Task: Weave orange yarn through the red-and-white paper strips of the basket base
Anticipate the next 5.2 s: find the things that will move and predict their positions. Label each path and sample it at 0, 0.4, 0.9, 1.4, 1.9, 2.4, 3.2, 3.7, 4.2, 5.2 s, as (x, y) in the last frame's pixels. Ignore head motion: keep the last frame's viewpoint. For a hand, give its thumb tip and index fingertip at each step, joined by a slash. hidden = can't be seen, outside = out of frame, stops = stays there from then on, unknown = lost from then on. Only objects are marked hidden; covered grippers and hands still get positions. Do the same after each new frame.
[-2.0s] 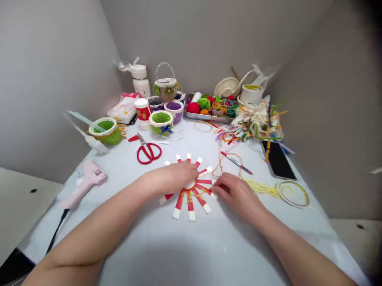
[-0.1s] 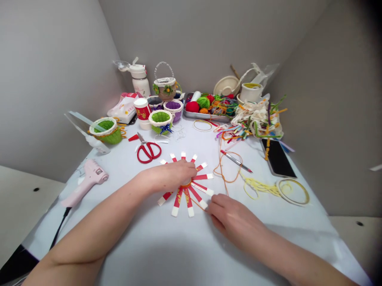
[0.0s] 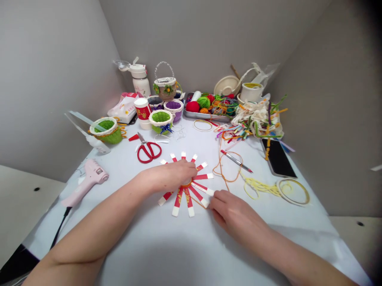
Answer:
orange yarn strand: (224, 176) (225, 179) (225, 175) (220, 162) (220, 162) (222, 169) (223, 171) (220, 160) (221, 160) (228, 180)
left hand: (181, 179)/(190, 185) (180, 179)/(189, 185) (180, 180)/(189, 187) (180, 181)/(191, 187) (187, 182)/(195, 178) (184, 179)/(194, 185) (179, 184)/(190, 191) (184, 190)/(192, 190) (186, 183)/(196, 175) (180, 186)/(192, 189)
right hand: (217, 207)/(215, 215) (216, 216)/(214, 225) (222, 206)/(220, 215) (210, 175)/(214, 182) (211, 176)/(214, 183) (217, 195)/(212, 200) (216, 196)/(216, 202) (209, 174)/(212, 181) (210, 174)/(212, 180) (215, 216)/(216, 227)

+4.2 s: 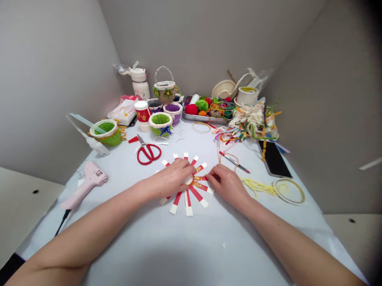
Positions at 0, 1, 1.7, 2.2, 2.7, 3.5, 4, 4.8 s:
red-and-white paper strip basket base: (187, 182) (185, 185) (185, 188) (186, 185) (186, 184) (183, 189) (186, 191) (186, 185)
orange yarn strand: (220, 160) (227, 180) (219, 163) (219, 163) (220, 164) (222, 175) (219, 164) (220, 165)
left hand: (186, 184)/(196, 176) (180, 186)/(192, 189) (180, 188)/(192, 193) (187, 190)/(198, 181) (182, 186)/(196, 177) (176, 188)/(192, 187) (180, 192)/(195, 191) (181, 185)/(192, 182)
right hand: (209, 175)/(211, 181) (215, 216)/(216, 227) (208, 178)/(212, 185) (208, 179)/(211, 184) (210, 183)/(208, 185) (214, 202)/(216, 208) (207, 181)/(211, 187) (212, 182)/(209, 185)

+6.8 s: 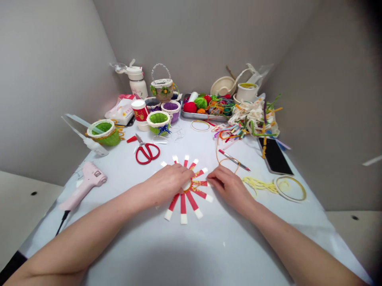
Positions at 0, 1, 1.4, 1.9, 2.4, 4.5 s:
red-and-white paper strip basket base: hidden (185, 188) (185, 189) (188, 185) (183, 187) (190, 170)
orange yarn strand: (218, 162) (220, 168) (219, 162) (220, 163) (221, 177) (221, 161)
right hand: (211, 179)/(209, 182) (212, 188)/(214, 194) (208, 179)/(212, 184) (210, 179)/(212, 184) (216, 204)/(213, 212) (215, 178)/(211, 182)

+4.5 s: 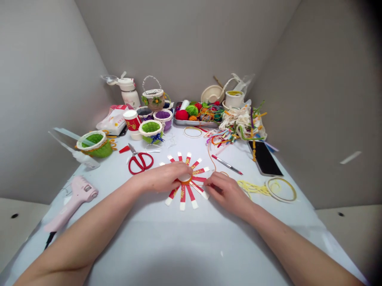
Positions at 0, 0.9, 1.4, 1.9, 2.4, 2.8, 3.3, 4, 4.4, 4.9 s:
red-and-white paper strip basket base: (184, 178) (185, 186) stops
orange yarn strand: (214, 167) (219, 189) (211, 163) (212, 164) (213, 168) (216, 185) (215, 182) (212, 166) (212, 166) (214, 175)
left hand: (181, 183)/(193, 181) (183, 188)/(194, 188) (183, 189)/(194, 190) (191, 189)/(196, 178) (184, 191)/(193, 180) (182, 193)/(193, 184) (183, 193)/(194, 185) (185, 199)/(196, 185) (190, 194)/(192, 181) (181, 187)/(192, 184)
right hand: (209, 185)/(206, 189) (211, 221)/(210, 232) (203, 181)/(208, 188) (202, 180)/(206, 185) (202, 186)/(203, 189) (207, 213)/(207, 221) (215, 205)/(218, 215) (202, 183)/(204, 187) (203, 183)/(204, 188) (208, 199)/(204, 204)

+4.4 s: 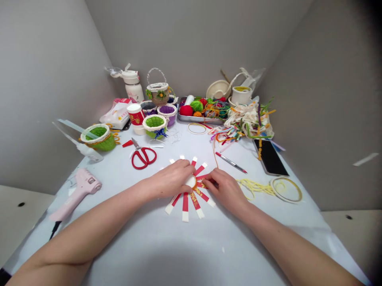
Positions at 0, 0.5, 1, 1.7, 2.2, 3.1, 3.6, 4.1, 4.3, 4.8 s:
orange yarn strand: (216, 163) (218, 172) (224, 184) (216, 162) (215, 162) (224, 184) (217, 162) (216, 162) (217, 161) (220, 169)
left hand: (193, 190)/(195, 177) (184, 183)/(195, 180) (184, 185)/(196, 181) (189, 191)/(197, 183) (190, 188)/(197, 177) (182, 185)/(198, 185) (184, 185)/(199, 185) (194, 191)/(198, 178) (192, 191)/(193, 176) (183, 189)/(191, 178)
right hand: (206, 180)/(206, 184) (211, 196)/(207, 201) (217, 210)/(218, 220) (209, 178)/(212, 185) (211, 180)/(210, 184) (222, 211)/(222, 222) (211, 179)/(215, 186) (210, 179)/(212, 184) (210, 179)/(210, 182) (215, 193)/(210, 195)

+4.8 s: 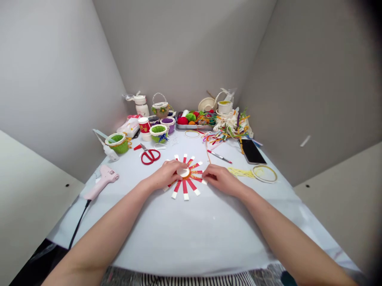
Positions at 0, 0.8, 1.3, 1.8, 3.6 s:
right hand: (206, 177)/(203, 179) (214, 184)/(213, 191) (203, 167)/(203, 170) (202, 165)/(203, 168) (212, 182)/(213, 188)

